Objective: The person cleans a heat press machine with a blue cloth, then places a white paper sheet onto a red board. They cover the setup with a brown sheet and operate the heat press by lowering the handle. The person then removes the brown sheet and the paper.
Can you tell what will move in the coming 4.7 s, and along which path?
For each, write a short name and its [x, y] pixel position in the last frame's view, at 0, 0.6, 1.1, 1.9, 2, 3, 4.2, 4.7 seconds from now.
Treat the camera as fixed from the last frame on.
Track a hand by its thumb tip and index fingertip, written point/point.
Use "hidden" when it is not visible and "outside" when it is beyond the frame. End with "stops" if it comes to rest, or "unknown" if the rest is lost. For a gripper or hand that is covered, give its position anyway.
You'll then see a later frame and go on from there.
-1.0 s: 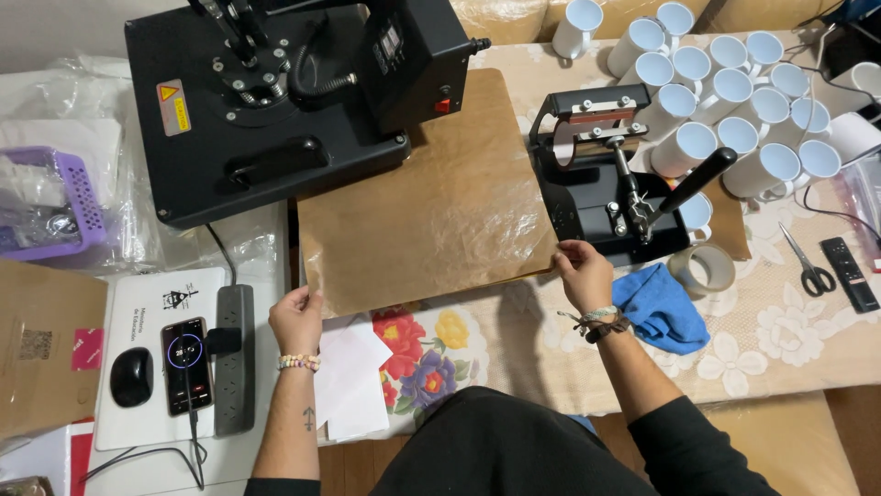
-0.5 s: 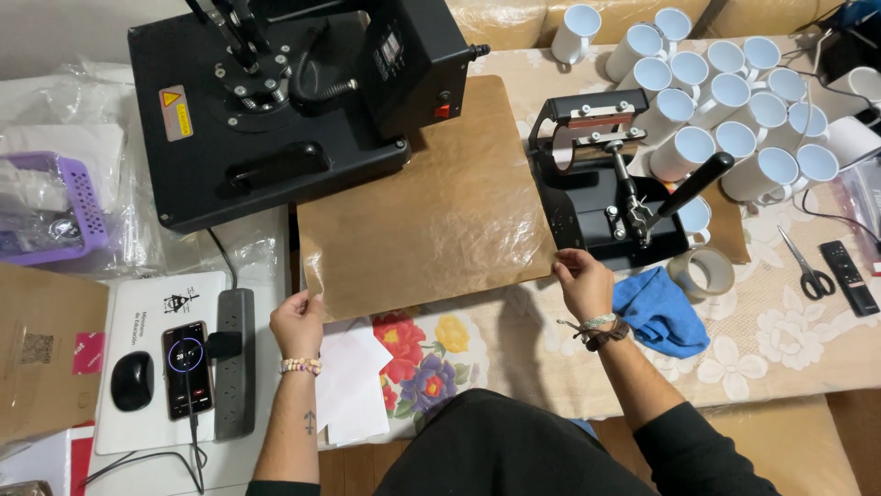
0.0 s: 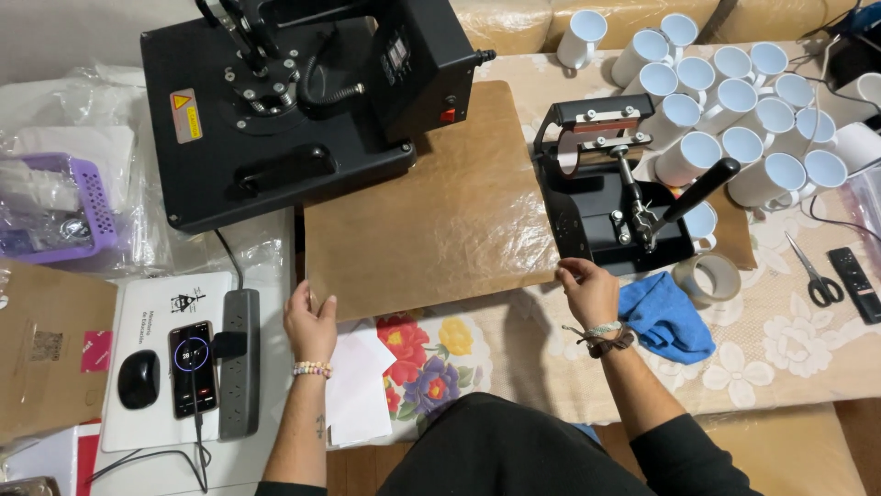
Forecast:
brown glossy sheet: [429, 215] [433, 216] [509, 177] [509, 177] [509, 177] hidden hidden hidden
black heat press swing head: [278, 110] [278, 110] [275, 111] [346, 176] [356, 177] [400, 183] [417, 183] [417, 184]
left hand: [329, 299]/[308, 286] [315, 275]/[289, 256] [287, 189]/[259, 157] [448, 261]/[435, 198] [459, 262]/[448, 193] [288, 259]/[284, 244] [310, 182]/[281, 150] [309, 180]/[280, 148]
right hand: [561, 271]/[562, 261] [564, 273]/[571, 268] [579, 289]/[578, 286] [472, 219]/[486, 183] [471, 206]/[492, 171] [499, 196]/[519, 130] unknown

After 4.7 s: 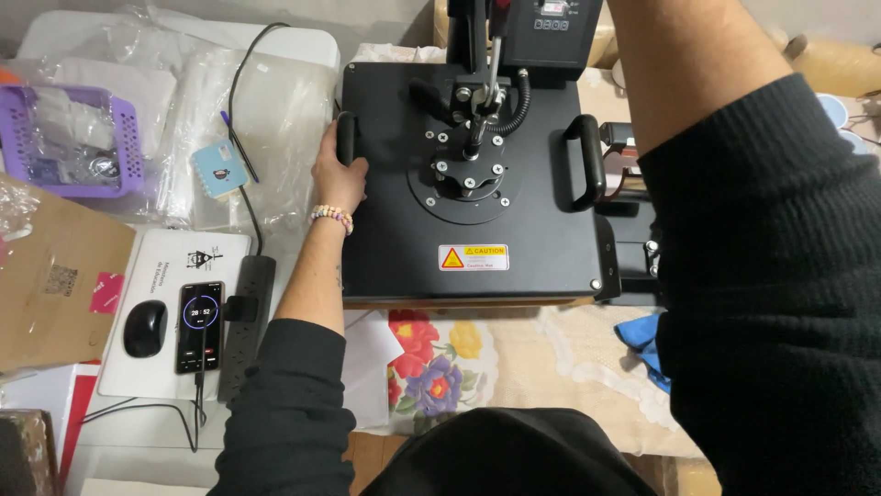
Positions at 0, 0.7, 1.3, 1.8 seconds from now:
press lever with red grip: hidden [527, 163] [523, 242] [526, 255]
left hand: [358, 160]/[334, 123] [357, 171]/[334, 128] [364, 171]/[338, 134] [363, 155]/[350, 136]

